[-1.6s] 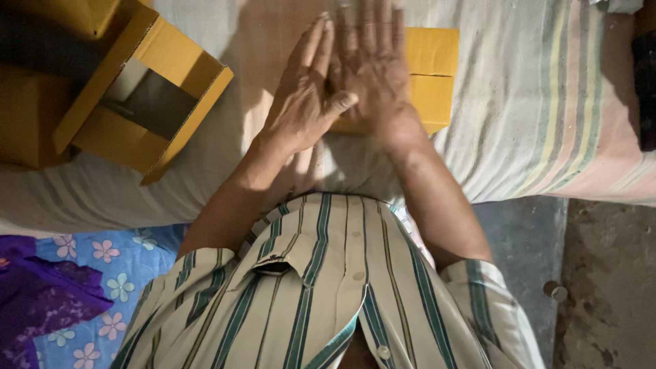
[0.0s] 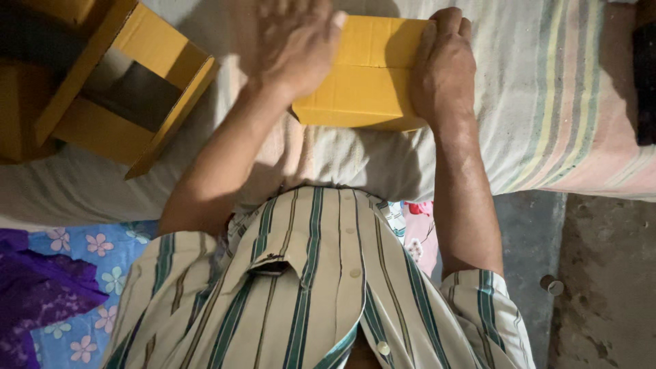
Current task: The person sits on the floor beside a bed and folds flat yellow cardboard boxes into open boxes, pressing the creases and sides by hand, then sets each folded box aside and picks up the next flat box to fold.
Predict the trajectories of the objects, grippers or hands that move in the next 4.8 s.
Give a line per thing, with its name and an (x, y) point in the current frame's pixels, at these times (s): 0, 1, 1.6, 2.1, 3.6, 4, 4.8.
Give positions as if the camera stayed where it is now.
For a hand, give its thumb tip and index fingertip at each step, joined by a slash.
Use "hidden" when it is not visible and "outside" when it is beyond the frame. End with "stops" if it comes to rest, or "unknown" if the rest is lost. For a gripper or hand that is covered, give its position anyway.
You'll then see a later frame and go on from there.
left hand: (340, 14)/outside (337, 22)/(331, 19) (342, 24)/(333, 21) (363, 140)/(353, 61) (329, 109)/(307, 40) (358, 58)/(334, 8) (313, 13)/outside
right hand: (432, 27)/(435, 23) (353, 21)/(363, 20) (400, 29)/(410, 22) (348, 90)/(364, 43) (337, 53)/outside (390, 26)/outside (452, 13)/outside

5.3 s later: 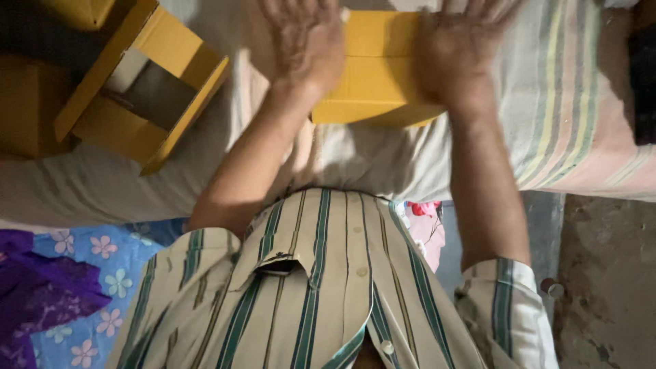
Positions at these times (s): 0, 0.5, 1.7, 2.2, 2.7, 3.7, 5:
right hand: (429, 23)/outside (406, 14)/(412, 18) (410, 105)/(419, 72) (386, 111)/(425, 87) (417, 55)/(451, 14) (397, 46)/(443, 23) (404, 45)/(446, 22)

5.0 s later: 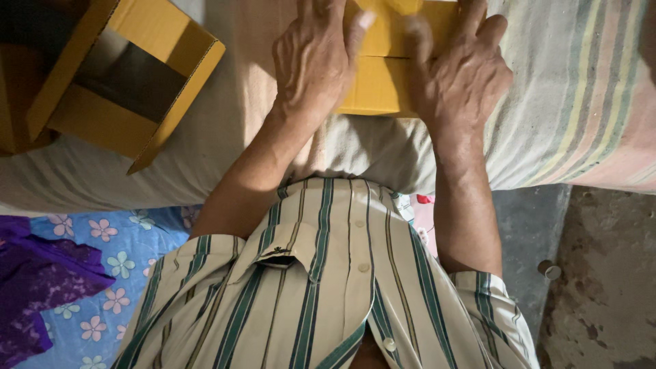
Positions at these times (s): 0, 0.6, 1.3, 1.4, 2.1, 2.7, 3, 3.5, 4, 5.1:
yellow cardboard box: (394, 57) (395, 56) (394, 53) (395, 53) (393, 53) (394, 57) (392, 54) (397, 51) (393, 48) (402, 72)
left hand: (362, 18)/outside (378, 30)/outside (356, 8)/outside (372, 11)/outside outside (370, 43)/outside (365, 41)/outside (358, 53)/(334, 3) (340, 24)/(338, 12) (312, 73)/(328, 20)
right hand: (421, 23)/outside (418, 23)/outside (423, 10)/outside (409, 8)/outside (407, 26)/outside (422, 43)/outside (420, 55)/(464, 4) (469, 49)/(485, 11) (468, 30)/(449, 28) (437, 94)/(459, 41)

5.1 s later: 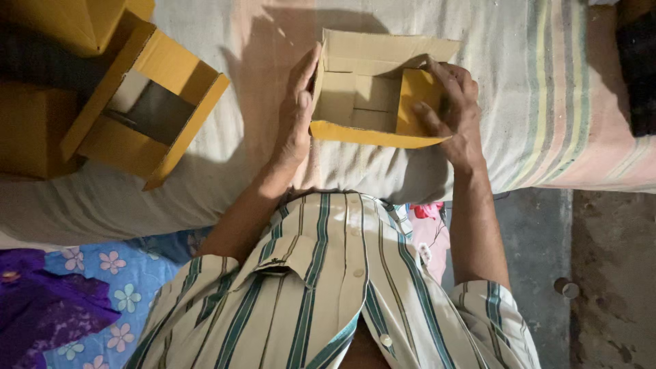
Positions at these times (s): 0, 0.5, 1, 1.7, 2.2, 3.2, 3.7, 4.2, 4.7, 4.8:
yellow cardboard box: (381, 92) (378, 94) (374, 103) (373, 101) (376, 103) (383, 104) (368, 101) (370, 104) stops
left hand: (302, 97)/(314, 54) (346, 107)/(342, 77) (338, 88)/(337, 68) (329, 96)/(336, 72) (305, 131)/(300, 61) (383, 79)/(367, 52) (350, 65)/(350, 59) (353, 67)/(348, 64) (367, 87)/(363, 46) (358, 90)/(351, 47)
right hand: (416, 110)/(429, 65) (405, 119)/(429, 61) (424, 93)/(435, 76) (418, 107)/(429, 73) (306, 95)/(320, 50) (411, 88)/(428, 60) (362, 66)/(366, 59) (370, 66)/(374, 65) (378, 74)/(397, 44) (390, 78)/(411, 44)

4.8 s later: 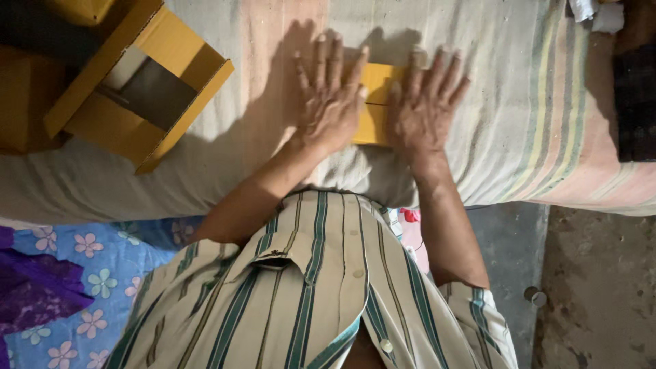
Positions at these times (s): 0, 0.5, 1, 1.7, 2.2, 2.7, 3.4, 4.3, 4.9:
yellow cardboard box: (376, 104) (375, 102) (374, 97) (375, 93) stops
left hand: (362, 89)/(359, 45) (350, 153)/(352, 99) (321, 121)/(334, 81) (354, 127)/(341, 83) (354, 77)/(334, 34) (362, 62)/(343, 16) (341, 51)/(319, 4) (359, 49)/(353, 44) (344, 43)/(336, 43)
right hand: (395, 81)/(419, 48) (363, 138)/(375, 90) (395, 126)/(409, 80) (387, 133)/(413, 88) (391, 83)/(424, 48) (385, 66)/(418, 31) (418, 66)/(455, 35) (380, 61)/(385, 50) (410, 59)/(411, 53)

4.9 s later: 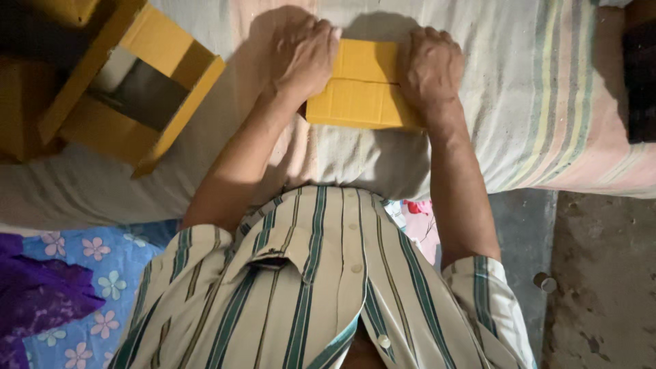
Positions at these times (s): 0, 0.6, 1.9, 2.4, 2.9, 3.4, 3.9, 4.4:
left hand: (339, 33)/(331, 34) (360, 100)/(362, 51) (346, 132)/(346, 71) (341, 114)/(351, 71) (359, 70)/(353, 28) (360, 54)/(345, 13) (348, 50)/(333, 10) (359, 49)/(347, 37)
right hand: (408, 46)/(409, 40) (370, 91)/(400, 43) (366, 129)/(389, 77) (368, 121)/(384, 75) (368, 70)/(389, 32) (383, 54)/(409, 19) (380, 56)/(405, 16) (370, 48)/(376, 42)

